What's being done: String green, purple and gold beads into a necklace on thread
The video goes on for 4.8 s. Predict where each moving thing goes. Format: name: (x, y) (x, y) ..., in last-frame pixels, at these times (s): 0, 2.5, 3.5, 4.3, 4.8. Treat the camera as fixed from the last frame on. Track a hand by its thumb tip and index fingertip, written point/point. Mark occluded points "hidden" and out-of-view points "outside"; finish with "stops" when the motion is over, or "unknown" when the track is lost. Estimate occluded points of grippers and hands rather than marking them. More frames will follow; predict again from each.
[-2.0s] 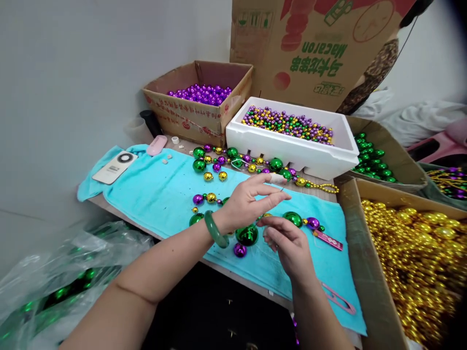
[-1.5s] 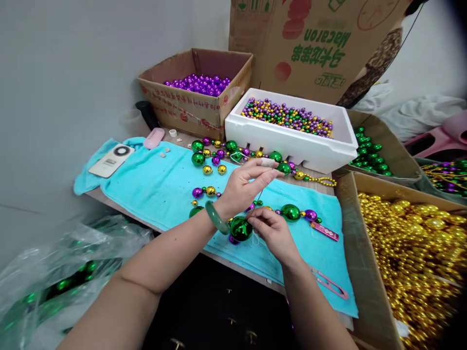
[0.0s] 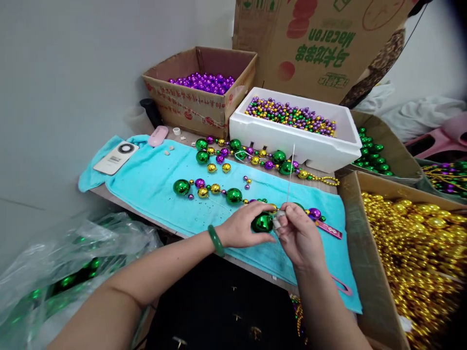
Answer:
long beading needle: (290, 175) hidden (269, 194) (271, 189) (258, 194)
partly strung bead necklace: (233, 196) (234, 187) stops
large green bead: (263, 223) (221, 216) (218, 219) stops
small light purple bead: (247, 187) (247, 187) (252, 165) (277, 205) (266, 207)
medium gold bead: (212, 168) (212, 168) (212, 168) (222, 165) (230, 163)
left hand: (277, 245)/(279, 213) (237, 206)/(236, 197) (250, 163)/(256, 163) (233, 159)/(234, 160) (230, 160)/(231, 163)
right hand: (286, 207)/(282, 208) (365, 218)/(368, 215) (285, 215)/(281, 216) (279, 209)/(276, 212) (271, 213)/(267, 217)

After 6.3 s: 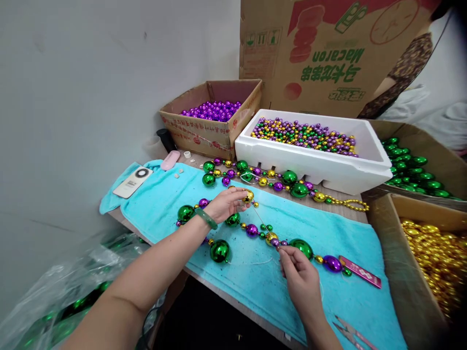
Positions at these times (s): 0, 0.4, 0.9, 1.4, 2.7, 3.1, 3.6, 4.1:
long beading needle: (266, 225) (272, 227) (275, 227) (285, 212) (273, 223) stops
small light purple bead: (275, 242) (281, 244) (284, 244) (296, 240) (286, 244) stops
medium gold bead: (248, 196) (258, 200) (262, 201) (292, 227) (278, 233) stops
small green bead: (263, 227) (263, 227) (263, 227) hidden (256, 194) (269, 209) (267, 219) (268, 217)
medium purple bead: (225, 181) (225, 181) (225, 181) (225, 181) (225, 181) (231, 183) (239, 186) (250, 190)
left hand: (249, 194)/(248, 193) (259, 203)/(258, 193) (260, 205)/(262, 193) (267, 226)/(267, 224) (254, 192)/(259, 193) (239, 182)/(244, 181) (227, 181)/(232, 175) (247, 186)/(254, 189)
right hand: (280, 251)/(277, 254) (284, 250)/(281, 252) (287, 251)/(284, 252) (299, 247)/(297, 248) (290, 251)/(288, 256) stops

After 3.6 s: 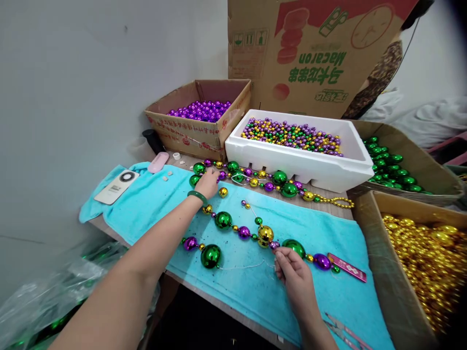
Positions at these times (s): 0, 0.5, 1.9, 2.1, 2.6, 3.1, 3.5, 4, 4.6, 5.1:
long beading needle: (260, 225) (261, 223) (269, 223) (276, 223) (266, 223) (262, 224) (262, 223) (262, 234) (266, 229) (266, 202)
small light purple bead: (274, 245) (275, 245) (277, 249) (283, 248) (278, 251) (276, 250) (275, 250) (269, 260) hidden hidden
medium gold bead: (266, 235) (268, 238) (276, 242) (283, 241) (276, 245) (270, 245) (270, 244) (267, 258) (248, 347) outside
small green bead: (258, 221) (259, 219) (268, 224) (276, 222) (266, 225) (263, 225) (262, 224) (261, 230) (253, 263) hidden
medium purple bead: (232, 189) (240, 192) (265, 212) (273, 209) (261, 212) (257, 212) (257, 212) (258, 218) (254, 244) (265, 265)
small gold bead: (248, 206) (248, 206) (248, 206) (249, 202) (251, 190) (249, 192) (249, 190) (256, 207) (258, 236) hidden
left hand: (218, 183)/(222, 177) (238, 188)/(244, 192) (250, 211)/(258, 207) (250, 209)/(253, 212) (250, 187)/(253, 187) (248, 193)/(246, 188) (248, 194)/(247, 186) (258, 205)/(256, 203) (288, 220)/(284, 221) (266, 191)/(271, 183)
right hand: (277, 252)/(275, 254) (279, 254)/(277, 255) (277, 254)/(278, 258) (284, 254)/(284, 257) (279, 256)/(279, 260) (276, 258)/(276, 262) (276, 258)/(277, 262) (269, 264)/(271, 257) (261, 246)/(259, 237) (264, 241)/(265, 243)

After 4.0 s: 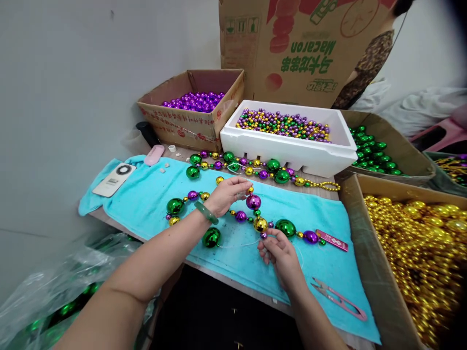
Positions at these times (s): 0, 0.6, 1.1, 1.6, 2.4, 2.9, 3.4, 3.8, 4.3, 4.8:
long beading needle: (257, 213) (260, 203) (259, 180) (321, 145) (451, 167) (299, 182) (278, 191) (266, 196) (245, 212) (249, 217)
small light purple bead: (264, 235) hidden hidden hidden hidden (201, 229) stops
medium gold bead: (260, 225) (252, 253) (266, 260) (270, 259) (228, 235) (209, 233) stops
small green bead: (257, 213) (251, 238) hidden hidden (242, 235) (231, 236) (220, 237) stops
medium purple bead: (253, 202) (251, 221) (262, 238) (270, 236) (285, 232) (272, 248) (230, 238) stops
small gold bead: (251, 191) (254, 214) hidden hidden (302, 232) (280, 251) (243, 240) stops
large green bead: (193, 172) (193, 172) (193, 172) (193, 172) (193, 172) (193, 172) (193, 172) (190, 171) (214, 176) (219, 184)
left hand: (253, 186)/(251, 186) (278, 189)/(275, 192) (259, 166)/(263, 160) (273, 257)/(272, 244) (234, 247)/(241, 230) (264, 263)/(266, 229) (218, 188)/(223, 184) (196, 176)/(196, 166) (209, 166)/(221, 174) (213, 173)/(220, 178)
right hand: (264, 238)/(265, 234) (256, 219)/(254, 213) (258, 215)/(259, 219) (309, 203)/(310, 205) (412, 216)/(427, 224) (299, 229)/(295, 231) (355, 231)/(354, 231) (275, 229)/(274, 231) (260, 236)/(258, 240) (264, 239)/(261, 241)

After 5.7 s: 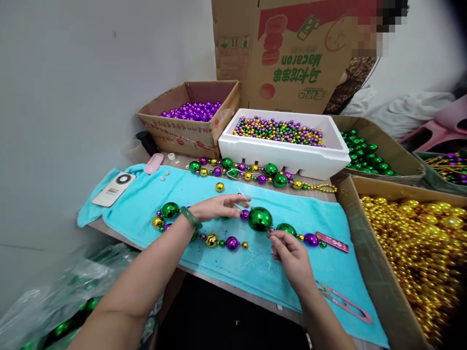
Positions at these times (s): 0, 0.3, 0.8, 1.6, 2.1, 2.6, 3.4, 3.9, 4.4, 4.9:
long beading needle: (252, 211) (265, 211) (264, 213) (257, 211) (259, 212) (261, 209) (260, 210) (258, 211) (260, 216) (290, 207)
large green bead: (260, 219) (272, 223) (271, 224) (265, 223) (267, 224) (268, 222) (270, 224) (268, 226) (268, 229) (295, 226)
small light purple bead: hidden hidden (244, 182) (240, 184) (239, 185) (252, 193) (259, 210) (258, 210) (259, 215) (290, 208)
medium gold bead: (220, 187) (220, 187) hidden hidden hidden hidden (236, 182) (236, 184) (251, 197) (288, 195)
left hand: (242, 217)/(252, 202) (243, 200)/(246, 197) (244, 181)/(248, 182) (240, 187)/(241, 181) (241, 190)/(241, 182) (237, 177)/(240, 166) (232, 178)/(239, 174) (234, 178)/(240, 180) (252, 195)/(258, 192) (260, 215)/(260, 214)
right hand: (272, 237)/(270, 240) (280, 236)/(278, 240) (278, 236)/(276, 241) (275, 236)/(272, 240) (276, 237)/(275, 242) (275, 234)/(274, 239) (278, 237)/(276, 242) (277, 238)/(276, 243) (272, 238)/(273, 245) (297, 237)/(299, 242)

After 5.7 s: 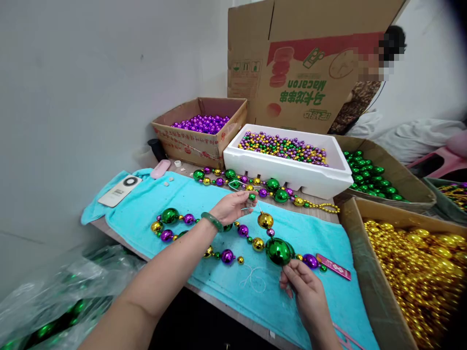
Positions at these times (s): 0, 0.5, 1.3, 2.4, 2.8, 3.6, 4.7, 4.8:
long beading needle: (270, 231) (265, 232) (267, 231) (269, 238) (275, 240) (292, 211) (444, 239) (406, 240)
partly strung bead necklace: (225, 226) (225, 226) (225, 226) (225, 226) (225, 226) (225, 226) (219, 223) (212, 218)
medium gold bead: (209, 252) (209, 252) (209, 252) (209, 252) (209, 252) (209, 252) (191, 232) (192, 221)
small green bead: (217, 255) (217, 255) (217, 255) (217, 255) (217, 255) hidden (202, 236) (201, 225)
medium purple bead: (228, 257) (228, 257) (228, 257) (228, 257) (228, 257) hidden (212, 239) (211, 230)
small gold bead: (241, 260) (241, 260) (241, 260) (241, 260) (241, 260) hidden (223, 243) (221, 235)
large green bead: (278, 251) (273, 250) (276, 250) (277, 255) (261, 280) hidden (233, 250) (230, 241)
small light purple bead: (271, 232) (265, 232) (267, 231) (268, 237) hidden hidden (250, 256) (244, 247)
medium gold bead: (266, 221) (259, 220) (262, 220) (262, 225) (269, 256) hidden (262, 262) (254, 252)
small green bead: (252, 197) (249, 198) (249, 200) (257, 214) (273, 252) hidden (277, 268) (268, 258)
left hand: (250, 194)/(256, 194) (248, 202)/(251, 193) (250, 204)/(253, 196) (258, 215)/(256, 211) (285, 223)/(283, 226) (302, 293)/(305, 266) (180, 225)/(181, 223) (176, 211)/(175, 209)
right hand: (283, 265)/(285, 272) (279, 265)/(280, 273) (281, 264)/(283, 271) (282, 267)/(286, 264) (279, 276)/(276, 258) (304, 256)/(299, 256) (417, 286)/(423, 289) (399, 284)/(406, 285)

